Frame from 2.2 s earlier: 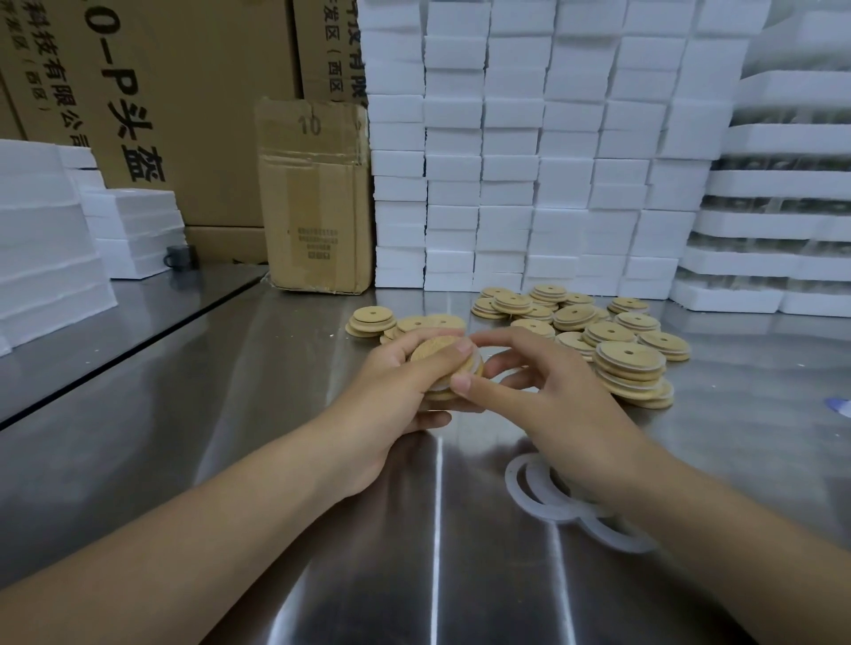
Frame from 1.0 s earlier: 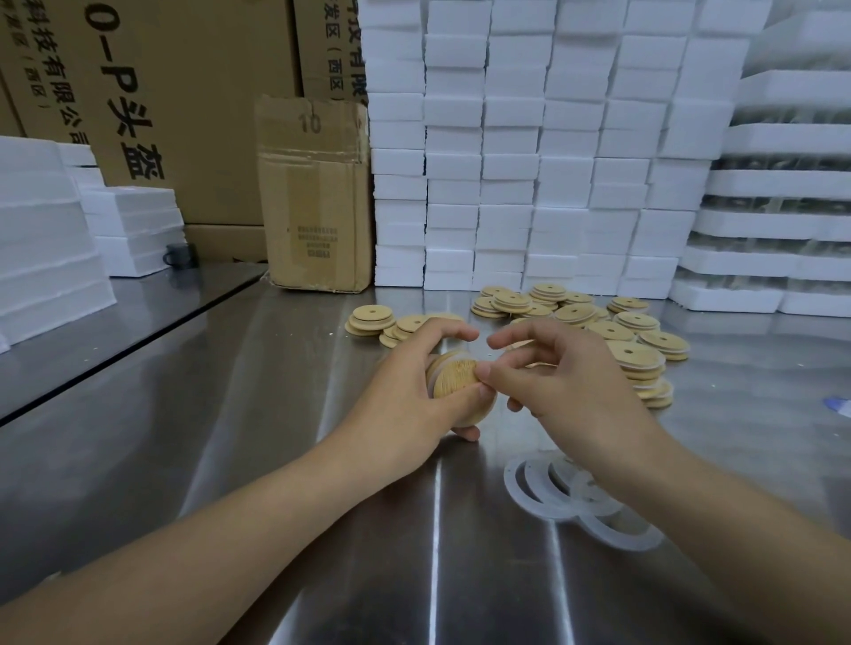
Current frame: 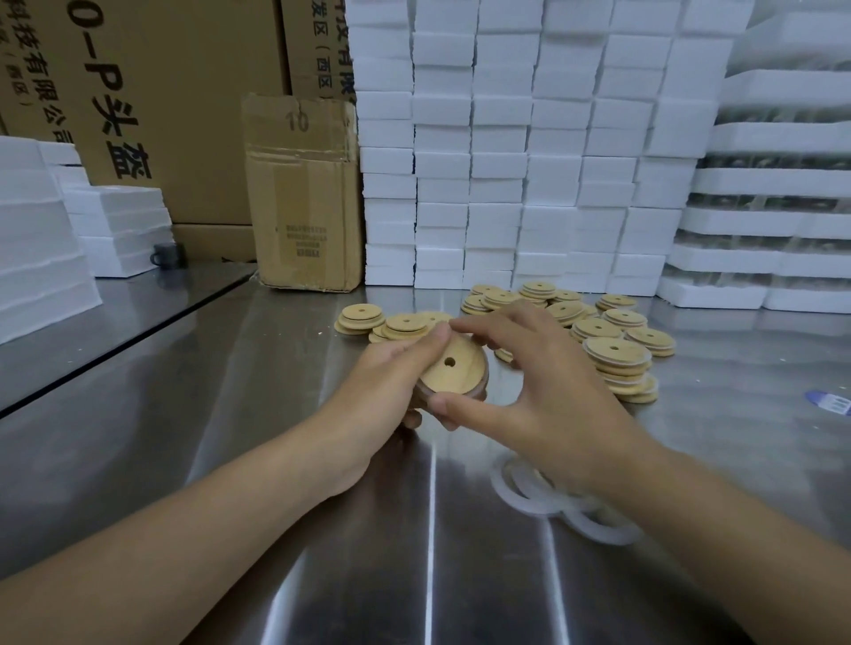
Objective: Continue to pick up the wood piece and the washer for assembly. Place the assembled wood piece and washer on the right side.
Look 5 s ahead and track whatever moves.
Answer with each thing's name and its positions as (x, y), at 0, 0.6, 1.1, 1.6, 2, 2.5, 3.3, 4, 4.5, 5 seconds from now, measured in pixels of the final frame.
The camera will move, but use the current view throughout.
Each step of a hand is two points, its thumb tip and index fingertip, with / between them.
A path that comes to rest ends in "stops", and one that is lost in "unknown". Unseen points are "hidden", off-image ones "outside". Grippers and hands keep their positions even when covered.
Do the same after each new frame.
round wooden lid with fitted washer: (452, 368) (644, 273) (626, 327) (618, 325) (618, 325) (618, 325) (618, 325) (618, 325) (618, 325) hidden
round wooden lid: (406, 326) (406, 326) (406, 326) (406, 326) (406, 326) (414, 322) (418, 325) (411, 363) (433, 396) (456, 431)
translucent white ring washer: (529, 485) (529, 485) (529, 485) (529, 485) (529, 485) (529, 485) (529, 485) (531, 476) (518, 460) (509, 342)
round wooden lid: (433, 322) (433, 322) (433, 322) (433, 322) (433, 322) (433, 322) (441, 325) (445, 357) stops
round wooden lid: (384, 336) hidden hidden hidden hidden (392, 331) hidden hidden (340, 352) (340, 352)
left hand: (446, 326)/(468, 367) (410, 303)/(452, 348) (410, 301)/(452, 348) (413, 302)/(452, 349) (404, 341)/(420, 356) (402, 339)/(408, 316) (440, 326)/(426, 318) (434, 364)/(425, 344) (449, 383)/(454, 356) (470, 369)/(466, 338)
right hand: (436, 400)/(450, 321) (626, 266)/(653, 251) (611, 313)/(625, 328) (618, 317)/(611, 285) (551, 355)/(550, 350) (507, 382)/(505, 343) (509, 385)/(502, 349) (492, 451)/(493, 443) (488, 432)/(495, 432) (505, 329)/(508, 319)

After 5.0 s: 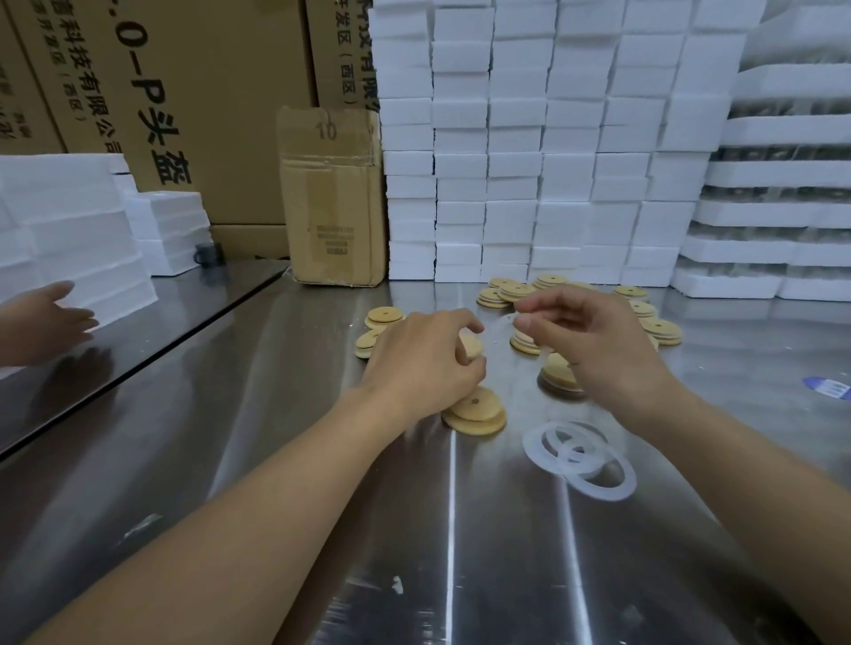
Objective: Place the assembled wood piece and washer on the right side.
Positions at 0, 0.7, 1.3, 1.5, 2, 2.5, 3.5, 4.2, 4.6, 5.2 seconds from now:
round wooden lid: (475, 411) (461, 425) (455, 347) (472, 344) (508, 356) (501, 331) (500, 321) (486, 326) (494, 340) (484, 317)
translucent white ring washer: (521, 332) (517, 334) (507, 324) (506, 345) (510, 358) (506, 321) (504, 323) (489, 325) (498, 339) (487, 316)
left hand: (486, 356)/(483, 329) (511, 415)/(492, 398) (491, 328)/(467, 326) (468, 310)/(484, 329) (500, 338)/(524, 323) (484, 311)/(508, 295) (487, 300)/(493, 289) (493, 313)/(493, 296) (503, 314)/(501, 312) (487, 297)/(488, 280)
right hand: (518, 321)/(520, 313) (524, 306)/(523, 296) (520, 302)/(520, 315) (508, 317)/(507, 329) (513, 326)/(519, 331) (530, 306)/(525, 316) (529, 301)/(526, 313) (514, 332)/(518, 335) (514, 319)/(516, 325) (516, 314)/(517, 326)

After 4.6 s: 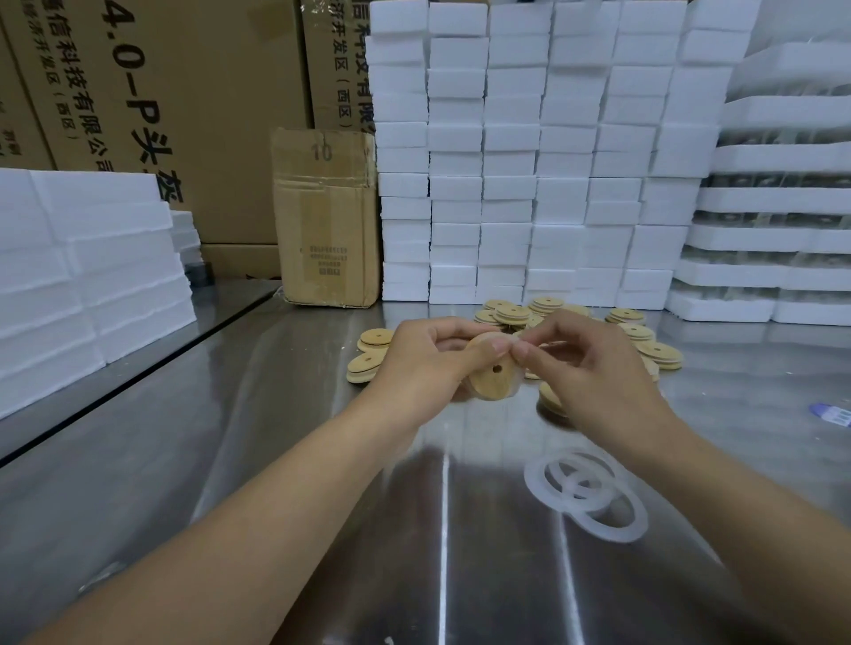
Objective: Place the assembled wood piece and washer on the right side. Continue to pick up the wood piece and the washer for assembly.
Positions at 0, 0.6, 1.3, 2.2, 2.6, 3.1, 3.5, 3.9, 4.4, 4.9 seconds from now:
round wooden lid: (495, 367) (488, 342) (497, 333) (511, 324) (508, 320) (515, 324) (633, 332) (555, 318) stops
translucent white ring washer: (497, 364) (486, 340) (491, 336) (500, 332) (500, 332) (504, 337) (618, 346) hidden hidden hidden
round wooden lid: (461, 376) (461, 376) (461, 376) (461, 376) (461, 376) (461, 376) (461, 376) (463, 371) (462, 361) (454, 340)
left hand: (503, 338)/(499, 336) (486, 320)/(486, 302) (480, 313)/(483, 300) (478, 323)/(472, 309) (478, 321)/(474, 309) (479, 327)/(475, 318) (456, 382)/(460, 358) (463, 392)/(457, 367) (476, 388)/(467, 349) (421, 319)/(447, 338)
right hand: (514, 343)/(516, 350) (516, 338)/(518, 351) (493, 372)/(510, 315) (522, 343)/(525, 321) (528, 356)/(527, 347) (534, 315)/(515, 334) (637, 329)/(646, 334) (612, 341)/(612, 315) (568, 364)/(562, 365) (532, 476)/(527, 465)

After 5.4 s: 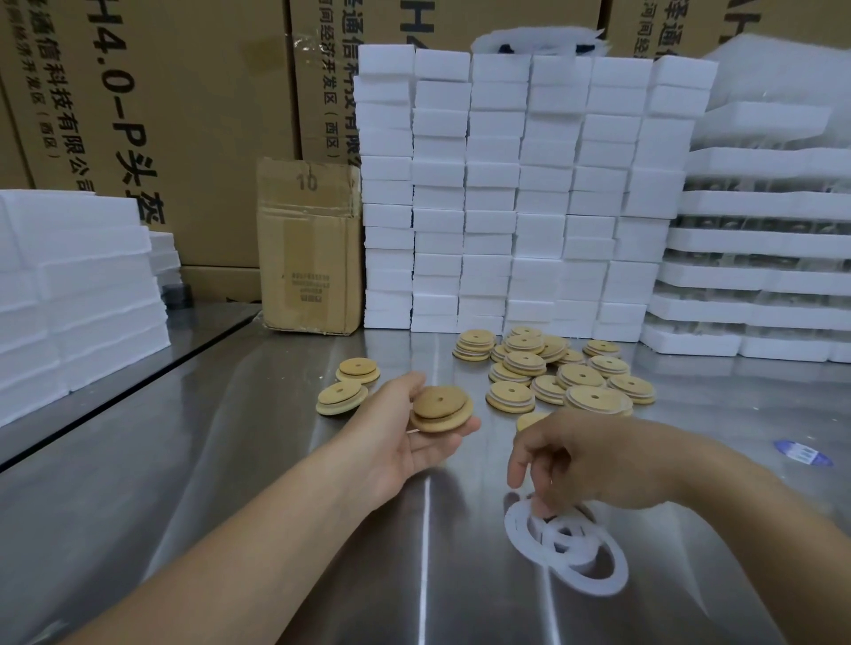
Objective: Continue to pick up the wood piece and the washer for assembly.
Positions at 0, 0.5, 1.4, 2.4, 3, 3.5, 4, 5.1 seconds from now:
round wooden lid: (441, 408) (490, 423) (487, 435) (461, 440) (462, 441) (456, 438) (488, 434) (451, 423)
translucent white ring washer: (543, 532) (495, 424) (489, 433) (463, 440) (465, 442) (461, 440) (495, 434) (458, 420)
left hand: (427, 377)/(441, 394) (483, 384)/(495, 394) (482, 411)/(500, 396) (479, 425)/(480, 413) (465, 419)/(458, 417) (481, 420)/(474, 418) (438, 367)/(432, 370) (454, 400)/(455, 393)
right hand: (532, 502)/(514, 491) (502, 396)/(501, 387) (505, 414)/(506, 413) (486, 420)/(492, 430) (487, 426)/(499, 442) (477, 419)/(492, 435) (511, 411)/(516, 427) (480, 427)/(497, 445)

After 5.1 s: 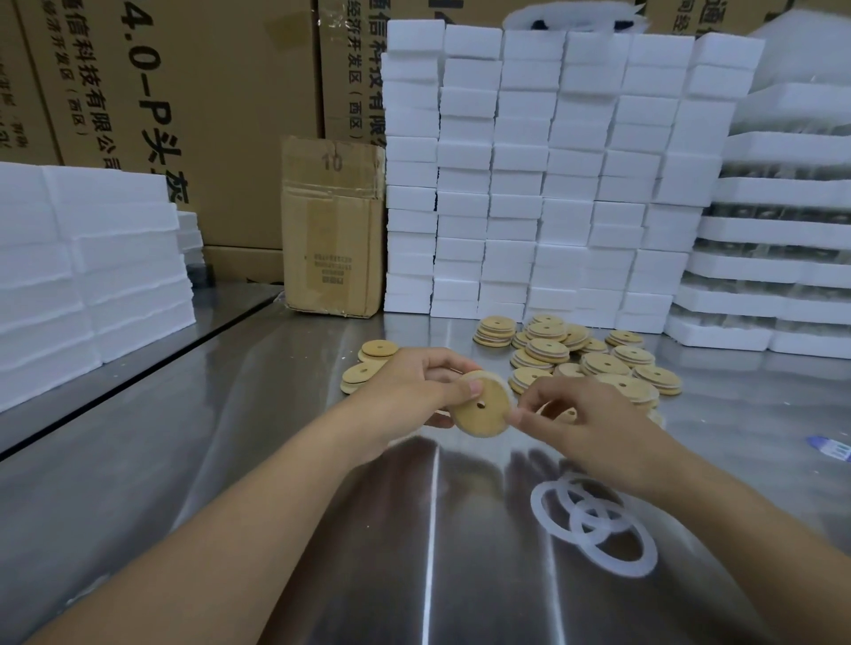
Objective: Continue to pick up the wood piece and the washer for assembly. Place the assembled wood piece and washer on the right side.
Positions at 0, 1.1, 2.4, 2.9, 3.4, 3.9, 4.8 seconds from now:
round wooden lid: (480, 404) (494, 398) (610, 373) (613, 366) stops
round wooden lid: hidden hidden (415, 389) (420, 393) (477, 395) (515, 407) (495, 413)
translucent white ring washer: (592, 501) (592, 501) (592, 501) (599, 511) (552, 416) (515, 412) (490, 414)
left hand: (481, 383)/(481, 375) (495, 381)/(505, 362) (425, 392)/(421, 378) (432, 393)/(424, 379) (481, 402)/(482, 370) (516, 414)/(527, 361) (498, 400)/(491, 390)
right hand: (508, 410)/(524, 428) (501, 394)/(505, 402) (580, 377)/(579, 388) (577, 489)/(577, 482) (529, 414)/(527, 400) (522, 395)/(528, 393) (504, 408)/(522, 409)

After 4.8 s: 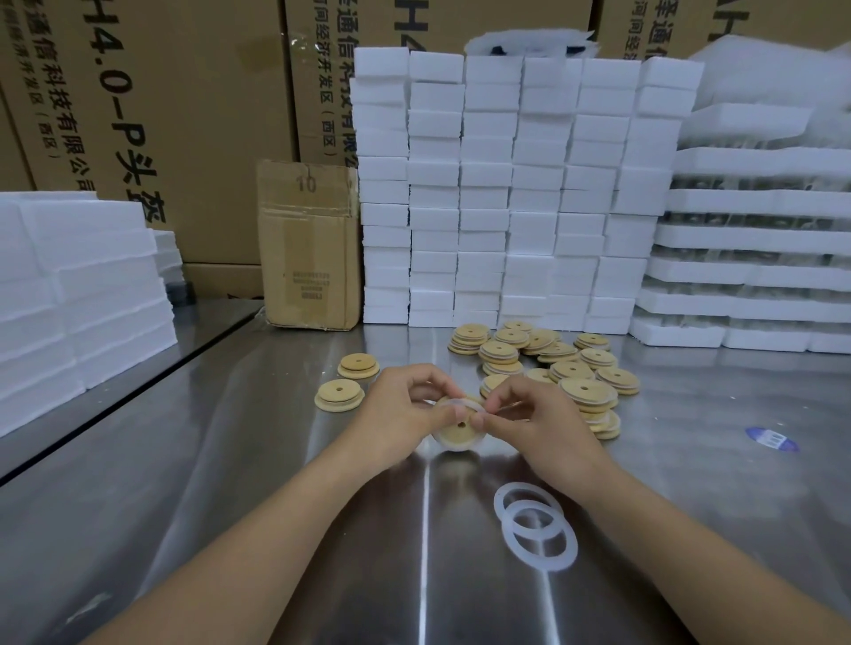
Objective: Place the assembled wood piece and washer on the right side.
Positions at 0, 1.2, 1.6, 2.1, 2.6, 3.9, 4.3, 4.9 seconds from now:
round wooden lid: (459, 424) (454, 428) (450, 427) (449, 422) (456, 422) (465, 421) (466, 422) (470, 391)
translucent white ring washer: (459, 423) (454, 427) (450, 427) (449, 423) (460, 431) (465, 430) (466, 431) (469, 395)
left hand: (465, 410)/(458, 401) (446, 413)/(438, 410) (439, 418)/(434, 414) (436, 414)/(425, 411) (437, 428)/(423, 428) (444, 437)/(433, 437) (449, 438)/(438, 448) (461, 410)/(452, 424)
right hand: (470, 417)/(486, 417) (477, 411)/(483, 420) (479, 423)/(485, 428) (471, 423)/(481, 430) (478, 423)/(486, 434) (477, 423)/(468, 420) (478, 423)/(467, 418) (480, 400)/(476, 397)

